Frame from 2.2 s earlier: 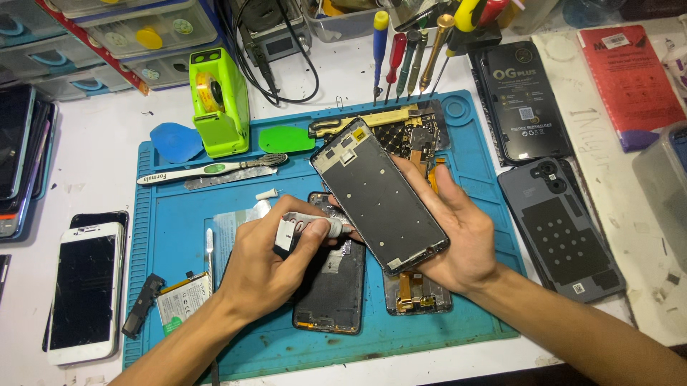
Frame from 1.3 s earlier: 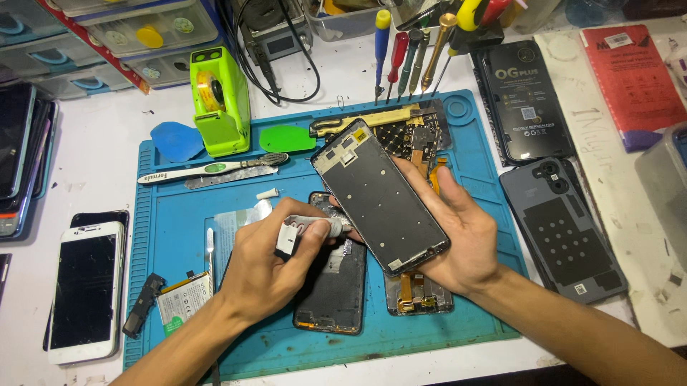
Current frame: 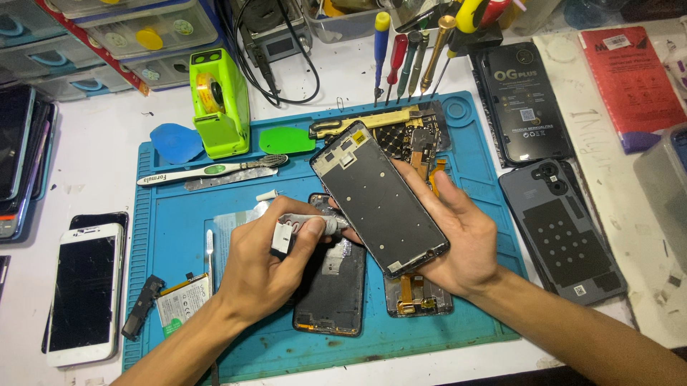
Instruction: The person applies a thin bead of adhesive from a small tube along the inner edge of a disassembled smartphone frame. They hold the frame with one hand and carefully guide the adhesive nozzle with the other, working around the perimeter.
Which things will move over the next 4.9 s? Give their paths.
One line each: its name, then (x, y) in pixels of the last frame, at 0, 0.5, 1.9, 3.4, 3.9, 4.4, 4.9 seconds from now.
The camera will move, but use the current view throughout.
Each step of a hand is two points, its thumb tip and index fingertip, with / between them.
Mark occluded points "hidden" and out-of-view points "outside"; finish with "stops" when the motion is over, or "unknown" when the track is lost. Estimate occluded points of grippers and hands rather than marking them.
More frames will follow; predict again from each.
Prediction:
small adhesive tube: (302, 226) (300, 225) (296, 222) (310, 239) (332, 267) (342, 271) (342, 269)
left hand: (318, 229)/(319, 226) (317, 227)/(318, 226) (312, 221)/(313, 221) (329, 244)/(327, 239) (351, 271)/(352, 269) (359, 277)/(358, 276) (359, 273)/(360, 271)
right hand: (439, 177)/(369, 162) (439, 178)/(370, 162) (436, 179)/(368, 165) (440, 181)/(384, 167) (437, 182)/(382, 162) (433, 182)/(370, 158) (431, 179)/(371, 157)

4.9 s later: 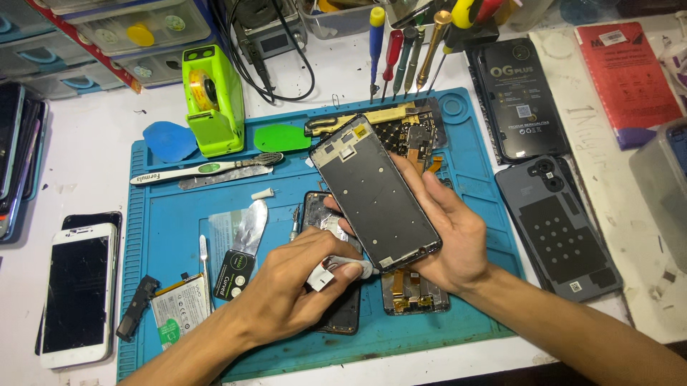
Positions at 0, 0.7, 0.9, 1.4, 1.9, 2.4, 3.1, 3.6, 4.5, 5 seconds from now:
small adhesive tube: (338, 268) (335, 266) (331, 263) (332, 265) (327, 262) (328, 263) (322, 258) (323, 260) (319, 255) (319, 256)
left hand: (355, 272)/(356, 270) (353, 270)/(352, 269) (350, 266)/(351, 266) (350, 267)/(351, 267) (345, 265)/(350, 264) (347, 265)/(348, 265) (341, 260)/(340, 259) (342, 263)/(342, 260) (338, 257)/(337, 254) (338, 258)/(334, 259)

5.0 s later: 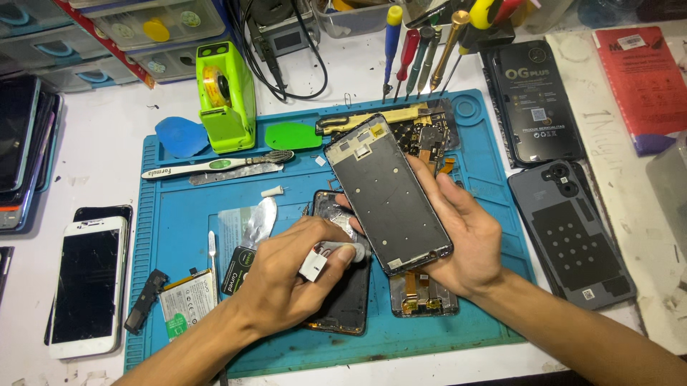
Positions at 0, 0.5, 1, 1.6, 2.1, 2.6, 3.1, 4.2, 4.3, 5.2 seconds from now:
small adhesive tube: (330, 254) (326, 249) (323, 246) (320, 245) (319, 244) (320, 244) (318, 241) (315, 238) (313, 235) (297, 222)
left hand: (348, 257)/(345, 258) (345, 250)/(342, 249) (343, 248)/(339, 246) (339, 246)/(337, 243) (339, 246)/(337, 243) (340, 248)/(338, 242) (336, 244)/(334, 240) (333, 240)/(332, 233) (331, 237)/(330, 231) (314, 221)/(315, 218)
right hand: (440, 180)/(377, 156) (441, 180)/(375, 155) (441, 179)/(378, 156) (438, 179)/(375, 156) (440, 179)/(377, 155) (439, 179)/(375, 156) (439, 179)/(373, 158) (444, 182)/(391, 162) (443, 180)/(389, 162) (439, 180)/(373, 161)

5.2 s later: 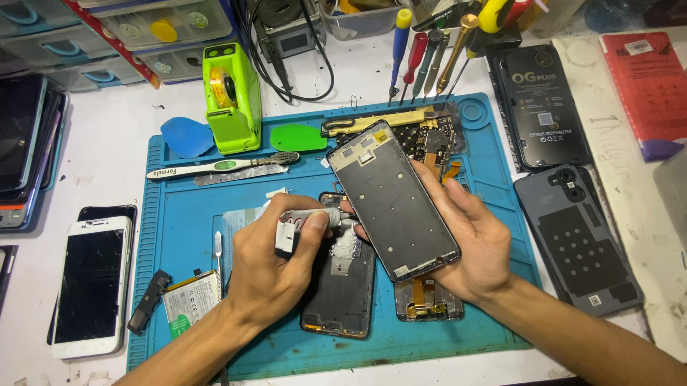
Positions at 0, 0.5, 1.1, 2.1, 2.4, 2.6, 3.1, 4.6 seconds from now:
black smartphone frame: (393, 200) (398, 195) (404, 180) stops
small adhesive tube: (303, 223) (299, 218) (328, 247) (338, 253) (336, 252) (339, 254) (339, 253) (331, 246)
left hand: (320, 223)/(321, 220) (314, 217)/(319, 218) (346, 250)/(348, 249) (358, 254)/(354, 253) (357, 253)/(353, 254) (360, 257)/(357, 256) (361, 256)/(357, 255) (353, 247)/(346, 249)
right hand: (447, 184)/(380, 163) (451, 177)/(392, 154) (460, 184)/(410, 140) (462, 194)/(410, 142) (461, 191)/(412, 148) (460, 192)/(408, 143) (458, 191)/(411, 150) (460, 190)/(410, 144)

